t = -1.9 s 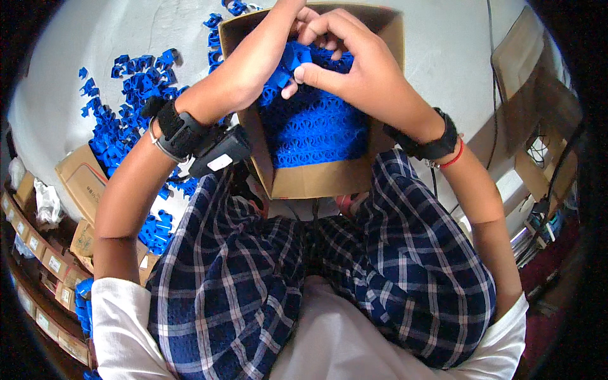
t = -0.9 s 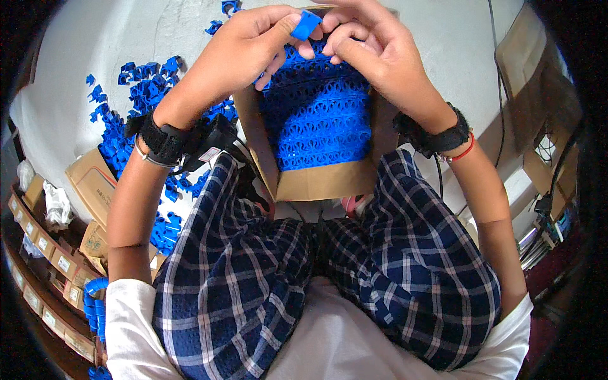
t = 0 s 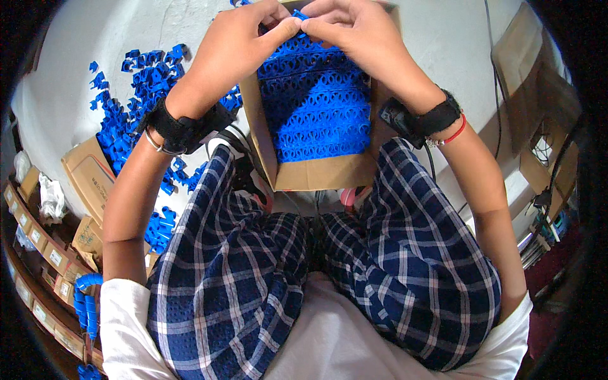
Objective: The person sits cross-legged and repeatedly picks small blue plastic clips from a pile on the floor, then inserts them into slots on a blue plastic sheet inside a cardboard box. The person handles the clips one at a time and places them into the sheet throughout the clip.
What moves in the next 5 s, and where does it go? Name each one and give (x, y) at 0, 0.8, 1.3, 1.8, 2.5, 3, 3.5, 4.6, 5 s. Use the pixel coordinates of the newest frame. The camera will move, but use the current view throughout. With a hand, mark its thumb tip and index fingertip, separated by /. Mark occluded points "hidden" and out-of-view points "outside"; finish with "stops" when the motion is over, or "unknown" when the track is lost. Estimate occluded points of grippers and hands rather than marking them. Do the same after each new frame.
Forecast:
blue plastic clip: (300, 19) (310, 54) (308, 57) (303, 58) (296, 56) (298, 60) hidden hidden hidden
blue plastic clip: hidden hidden hidden hidden hidden hidden hidden (292, 58) (337, 30)
left hand: (296, 25)/(281, 25) (272, 4)/(264, 2) (270, 4)/(264, 5) (272, 3)/(265, 4) (270, 4)/(263, 3) (268, 4)/(264, 4) (270, 4)/(265, 3) outside/(323, 6) (320, 8)/(324, 24)
right hand: (309, 24)/(307, 17) (314, 59)/(311, 50) (310, 60)/(309, 55) (306, 62)/(299, 52) (300, 60)/(301, 57) (300, 62)/(300, 55) (288, 67)/(285, 61) (303, 77)/(310, 54) (341, 29)/(335, 25)

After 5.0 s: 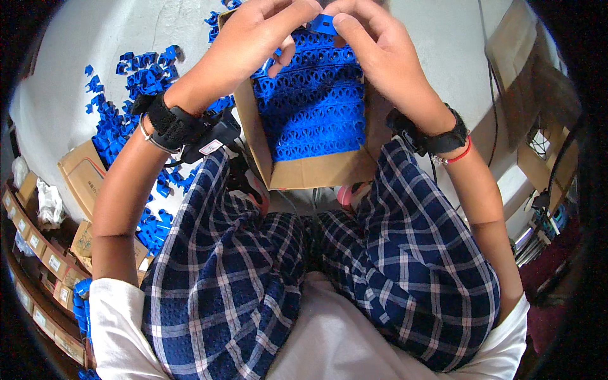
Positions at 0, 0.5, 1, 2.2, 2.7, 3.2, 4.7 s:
blue plastic clip: (325, 25) (314, 17) (314, 50) (316, 52) (317, 52) hidden hidden
blue plastic clip: hidden hidden hidden (243, 58) (244, 57) (255, 41) (341, 55)
left hand: (307, 3)/(312, 20) (304, 4)/(301, 15) (275, 3)/(279, 11) (272, 7)/(276, 16) (272, 8)/(277, 16) outside/(289, 2) (294, 66)/(303, 48)
right hand: (329, 23)/(323, 20) (322, 26)/(321, 8) (317, 52)/(313, 41) (315, 56)/(313, 48) (316, 57)/(313, 49) (300, 41)/(298, 22) (349, 58)/(347, 48)

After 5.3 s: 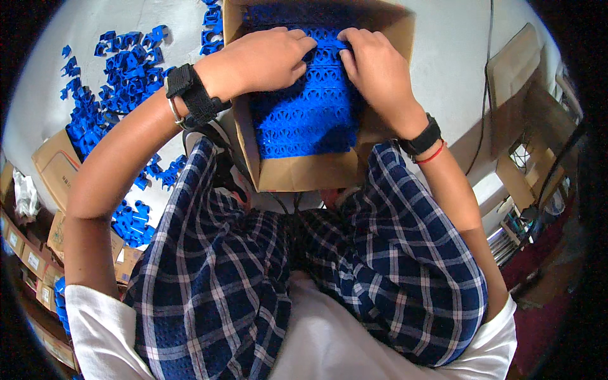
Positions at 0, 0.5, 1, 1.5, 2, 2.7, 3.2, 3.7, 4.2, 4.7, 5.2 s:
blue plastic clip: (340, 45) (333, 49) (335, 49) (331, 48) (328, 49) hidden hidden hidden hidden hidden hidden
handful of blue plastic clips: hidden hidden hidden hidden hidden (146, 54) (146, 50) (144, 48) (117, 79) (135, 76) (132, 85)
left hand: (299, 64)/(311, 45) (301, 68)/(314, 47) (302, 69)/(316, 49) (301, 69)/(316, 51) (300, 70)/(317, 49) (143, 22)/(117, 10) (172, 57)/(142, 36) (160, 54)/(145, 32) (109, 49)/(146, 37) (135, 47)/(145, 52) (131, 49)/(142, 53)
right hand: (346, 51)/(347, 41) (339, 52)/(341, 46) (338, 56)/(343, 51) (338, 54)/(340, 52) (340, 56)/(336, 49) (342, 74)/(346, 64) (333, 92)/(338, 82) (333, 99)/(339, 90) (324, 84)/(326, 75) (316, 92)/(318, 85) (306, 87)/(306, 78)

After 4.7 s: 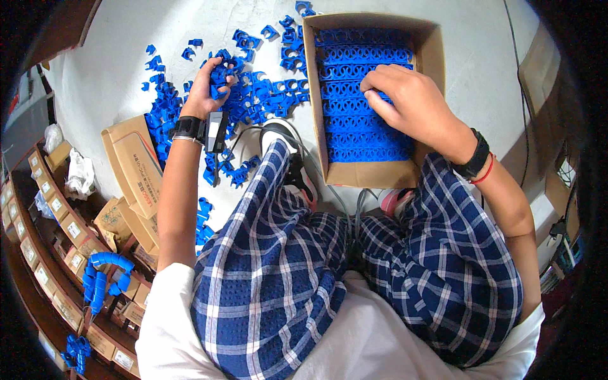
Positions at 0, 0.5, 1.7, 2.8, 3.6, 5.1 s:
handful of blue plastic clips: (220, 78) (221, 81) (355, 91) (352, 114) (353, 114) (354, 91)
left hand: (218, 57)/(226, 63) (217, 56)/(226, 62) (384, 87)/(381, 90) (382, 115)/(380, 116) (382, 113)/(380, 114) (381, 66)/(378, 96)
right hand: (372, 96)/(373, 91) (364, 91)/(364, 86) (418, 63)/(409, 51) (407, 68)/(406, 68) (400, 65)/(401, 63) (389, 84)/(394, 71)

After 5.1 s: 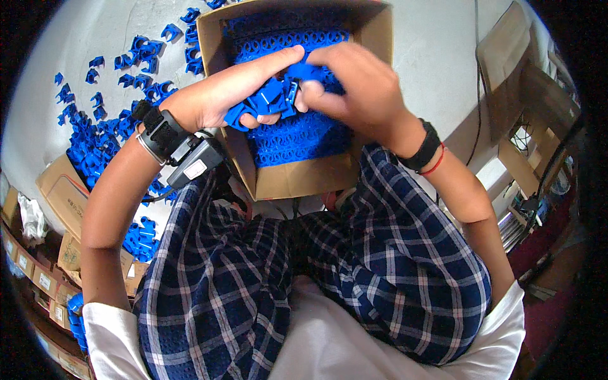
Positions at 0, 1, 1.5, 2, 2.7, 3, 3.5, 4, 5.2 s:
handful of blue plastic clips: (266, 100) (265, 102) (266, 101) (265, 101) (267, 113) (269, 122) (257, 100) (251, 103) (279, 105)
blue plastic clip: (302, 71) (344, 39) (342, 39) (339, 39) (334, 39) (333, 41) hidden hidden hidden
blue plastic clip: hidden hidden hidden hidden hidden hidden (270, 81) (260, 84) (296, 81)
left hand: (303, 56)/(301, 94) (309, 69)/(306, 95) (310, 70)/(309, 95) (311, 71)/(308, 97) (312, 80)/(305, 108) (309, 89)/(308, 113) (275, 42)/(288, 64) (261, 48)/(276, 71) (299, 48)/(309, 62)
right hand: (313, 79)/(319, 62) (358, 40)/(358, 40) (357, 38)/(359, 39) (354, 40)/(359, 46) (346, 45)/(342, 42) (342, 46)/(341, 44) (265, 95)/(261, 55) (258, 105)/(259, 69) (302, 97)/(299, 60)

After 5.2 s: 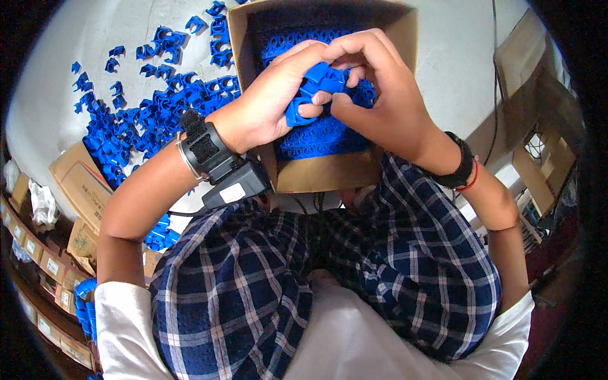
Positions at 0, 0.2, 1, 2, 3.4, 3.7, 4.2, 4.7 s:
handful of blue plastic clips: (306, 101) (311, 101) (289, 143) (283, 138) stops
blue plastic clip: (325, 79) (352, 88) (290, 32) (280, 41) (273, 54) stops
left hand: (328, 47)/(337, 61) (332, 56)/(342, 69) (318, 115)/(322, 120) (310, 111)/(318, 114) stops
right hand: (330, 95)/(329, 58) (364, 101)/(345, 70) (289, 40)/(280, 26) (283, 50)/(276, 31) (281, 56)/(276, 47) stops

